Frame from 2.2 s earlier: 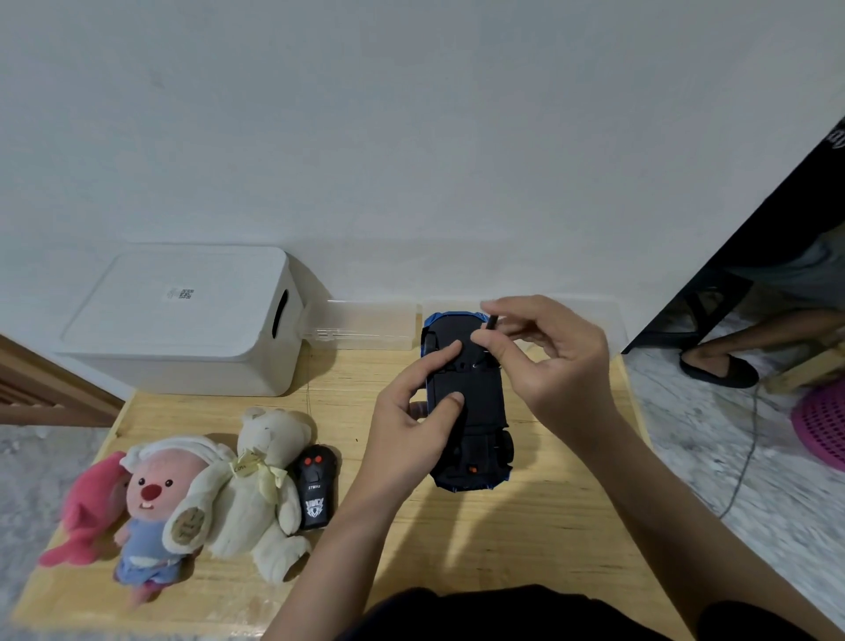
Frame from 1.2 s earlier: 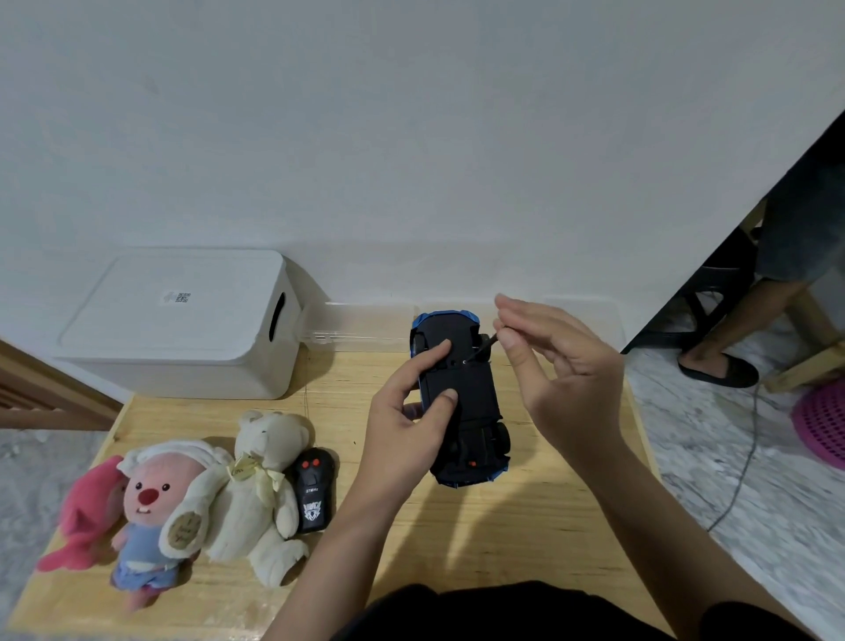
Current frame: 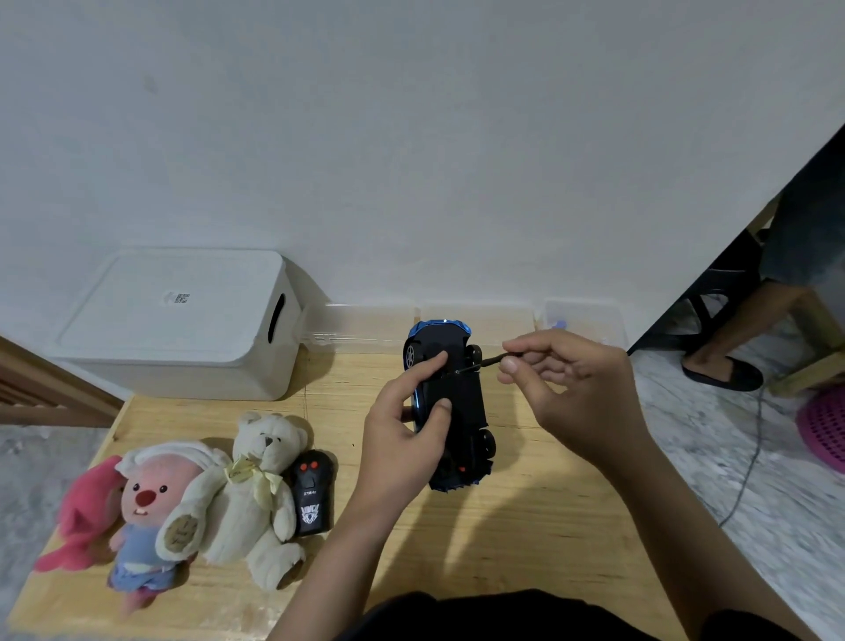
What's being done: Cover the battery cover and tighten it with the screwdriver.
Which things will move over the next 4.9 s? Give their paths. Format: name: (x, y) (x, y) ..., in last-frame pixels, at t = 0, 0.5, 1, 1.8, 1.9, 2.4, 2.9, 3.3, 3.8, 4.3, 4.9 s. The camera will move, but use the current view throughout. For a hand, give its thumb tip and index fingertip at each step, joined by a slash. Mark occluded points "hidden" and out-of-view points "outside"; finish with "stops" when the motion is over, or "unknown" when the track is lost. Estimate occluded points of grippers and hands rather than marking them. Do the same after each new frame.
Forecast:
blue toy car: (452, 404) (450, 403) (455, 406) (460, 409) (462, 410) (460, 412) (459, 413) (461, 414) (481, 421) (486, 423) (442, 429)
small black screwdriver: (486, 362) (491, 369) (487, 365) (495, 361) (494, 365) (495, 361) (496, 365) (520, 354) (506, 374) (507, 374) (519, 382)
left hand: (444, 401)/(448, 354) (444, 400)/(447, 354) (449, 402)/(455, 355) (453, 402)/(462, 356) (455, 404)/(463, 357) (452, 404)/(459, 356) (452, 404)/(457, 358) (451, 407)/(455, 361) (464, 417)/(463, 359) (466, 419)/(444, 356) (457, 424)/(440, 366)
right hand: (504, 360)/(504, 345) (505, 343)/(539, 383) (495, 355)/(507, 338) (508, 347)/(514, 323) (503, 348)/(507, 337) (515, 347)/(513, 336) (511, 344)/(523, 349) (553, 327)/(561, 371) (536, 366)/(504, 374) (534, 368)/(504, 379) (547, 381)/(528, 401)

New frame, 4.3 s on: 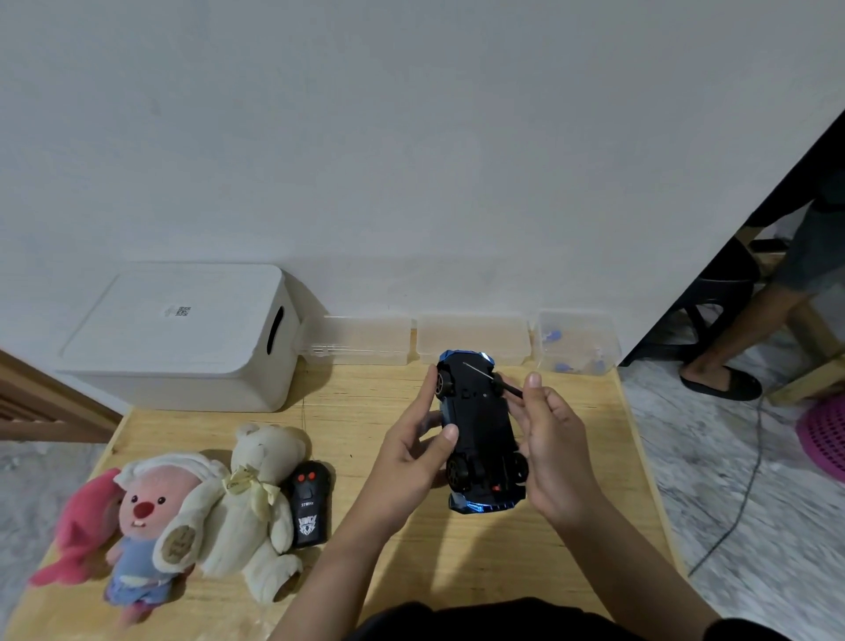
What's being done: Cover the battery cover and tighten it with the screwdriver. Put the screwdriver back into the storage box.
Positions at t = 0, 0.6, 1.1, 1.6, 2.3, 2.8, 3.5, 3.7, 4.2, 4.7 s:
blue toy car: (481, 431) (438, 437) (425, 446) (426, 465) (414, 456) stops
small black screwdriver: (500, 382) (513, 390) (503, 411) (478, 404) (386, 340) (381, 317) (372, 338) (372, 338) hidden hidden
clear plastic hinged case: (357, 340) (357, 340) (357, 340) (357, 340) (364, 329) (354, 320) (357, 323) (356, 326) (363, 332) (355, 335)
left hand: (460, 426)/(439, 365) (453, 432)/(435, 375) (440, 454)/(444, 403) (437, 424)/(397, 388) (366, 346)/(323, 315) (363, 350)/(320, 310) (363, 352)/(321, 309) (365, 352)/(325, 317) (353, 364)/(338, 339) (332, 368)/(306, 320)
right hand: (526, 376)/(497, 387) (540, 388)/(522, 409) (530, 407)/(519, 425) (488, 421)/(488, 406) (395, 344)/(391, 349) (391, 322)/(388, 320) (388, 326)/(388, 313) (400, 343)/(379, 318) (404, 362)/(378, 346) (364, 352)/(352, 315)

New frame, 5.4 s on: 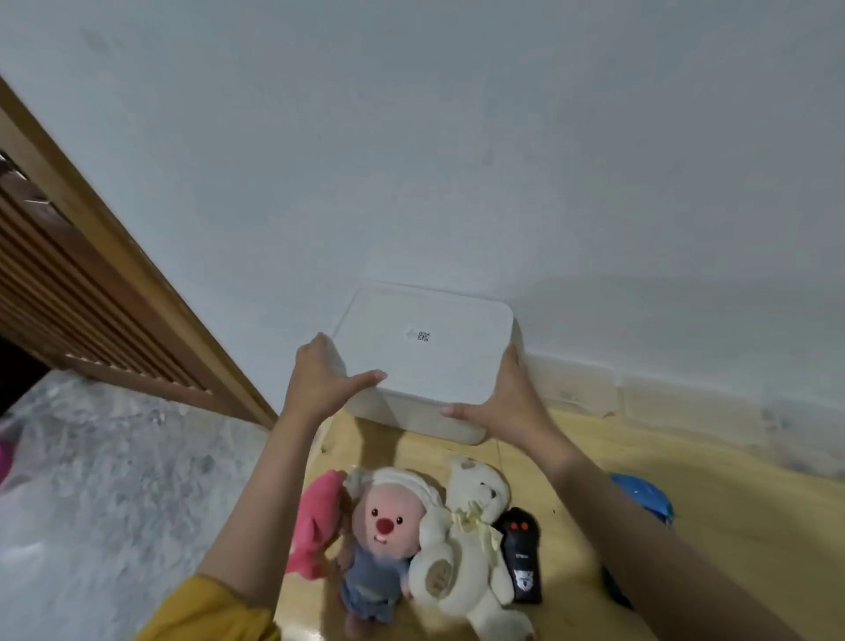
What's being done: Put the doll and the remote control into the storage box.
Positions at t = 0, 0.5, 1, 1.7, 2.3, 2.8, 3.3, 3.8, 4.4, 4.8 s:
white storage box lid: (419, 341) (416, 341) (414, 338) (415, 340) (415, 336) (415, 337) (415, 337) (416, 323) (662, 444) (823, 636)
left hand: (387, 373)/(337, 360) (386, 383)/(327, 368) (372, 387)/(324, 325) (364, 387)/(319, 358) (362, 385)/(317, 352) (364, 384)/(324, 338) (360, 383)/(323, 336) (361, 385)/(317, 331) (642, 546)/(581, 429) outside/(725, 598)
right hand: (435, 412)/(485, 347) (448, 406)/(489, 345) (435, 402)/(491, 338) (463, 394)/(471, 395) (464, 388)/(471, 389) (444, 400)/(475, 362) (443, 399)/(481, 356) (450, 401)/(495, 344) (765, 614)/(829, 537) outside

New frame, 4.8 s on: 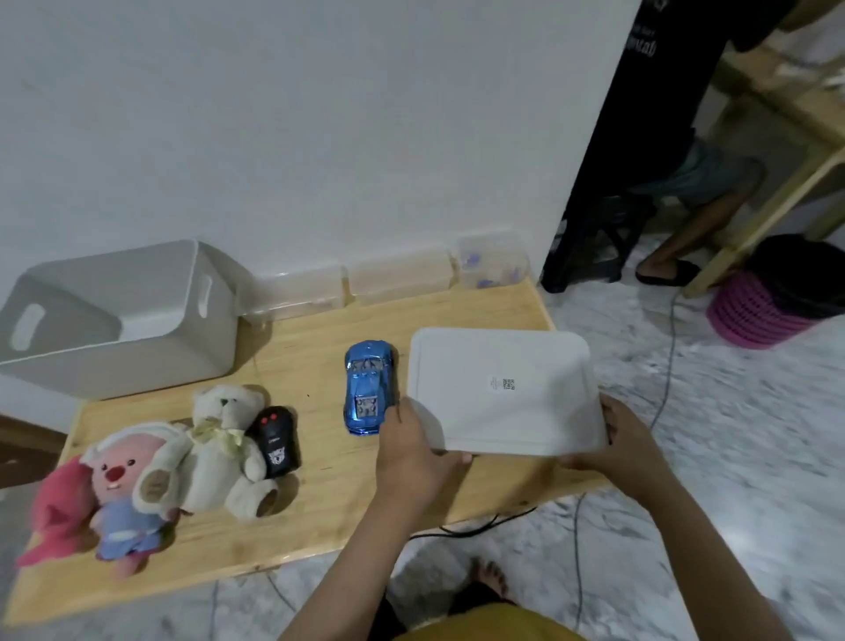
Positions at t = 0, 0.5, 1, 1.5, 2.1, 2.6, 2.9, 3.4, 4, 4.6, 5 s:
white storage box lid: (504, 390) (500, 416) (501, 409) stops
pink plush doll in blue dress: (127, 496) (127, 496) (127, 496) (127, 496) (114, 478) outside (61, 296) (124, 323) stops
cream teddy bear: (214, 452) (214, 452) (214, 452) (214, 452) (188, 432) (42, 253) (108, 273) (152, 307) (162, 297) stops
pink plush fish: (59, 510) (59, 510) (59, 510) (59, 510) (59, 510) (59, 510) (59, 510) (59, 510) (79, 543) (40, 418) (35, 299)
black remote control: (276, 440) (276, 440) (276, 440) (276, 440) (276, 440) (276, 440) (276, 440) (276, 440) (270, 429) (263, 402) (152, 306)
left hand: (472, 448)/(406, 393) (471, 474)/(412, 422) (371, 441)/(344, 411) (116, 486)/(87, 420) (104, 478)/(136, 411) outside (60, 296)/(59, 243) (125, 318)/(127, 284) (88, 472)/(77, 438) (46, 421)/(14, 408) (29, 291)/(9, 277)
right hand: (554, 461)/(579, 396) (558, 482)/(593, 411) (412, 432)/(426, 373) (201, 428)/(217, 372) (164, 410)/(178, 356) (34, 241)/(25, 150) (87, 259)/(91, 193) (128, 291)/(133, 252) (252, 444)/(262, 399) (241, 422)/(249, 377) (135, 318)/(126, 282)

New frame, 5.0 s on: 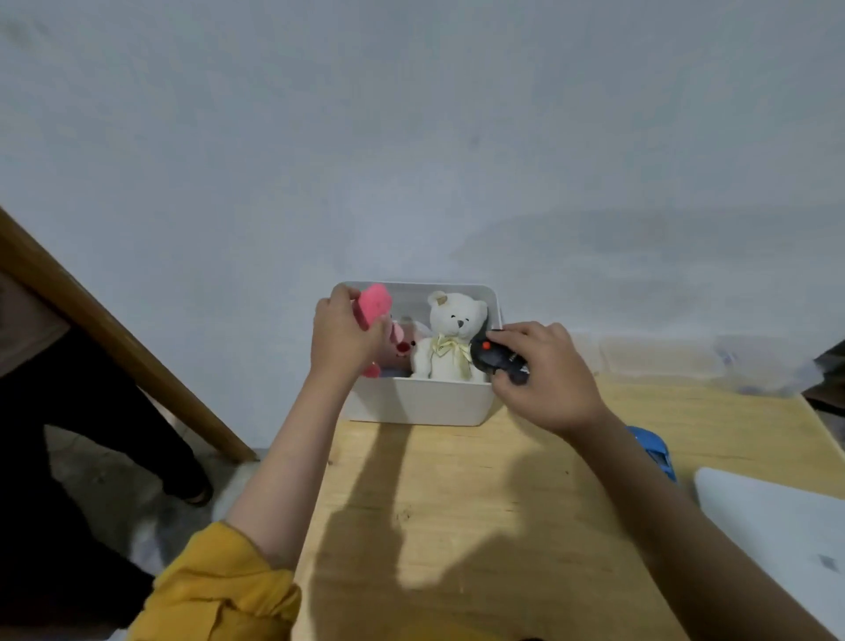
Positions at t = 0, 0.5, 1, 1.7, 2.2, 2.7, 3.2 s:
white storage box lid: (792, 549) (792, 549) (792, 549) (788, 562) (756, 456) (451, 333) (415, 333)
pink plush fish: (371, 321) (373, 343) (359, 358) (359, 358) (359, 358) hidden hidden
black remote control: (500, 358) (454, 366) (457, 367) (457, 367) (457, 367) hidden hidden
left hand: (384, 316)/(366, 298) (384, 340)/(375, 338) (527, 413)/(523, 384) (797, 613)/(735, 542) (764, 500)/(705, 462) (422, 356)/(383, 353) (376, 346)/(344, 342)
right hand: (501, 370)/(489, 331) (454, 360)/(452, 345) (587, 451)/(585, 430) outside (844, 500)/outside (495, 356)/(523, 322) (439, 346)/(473, 328)

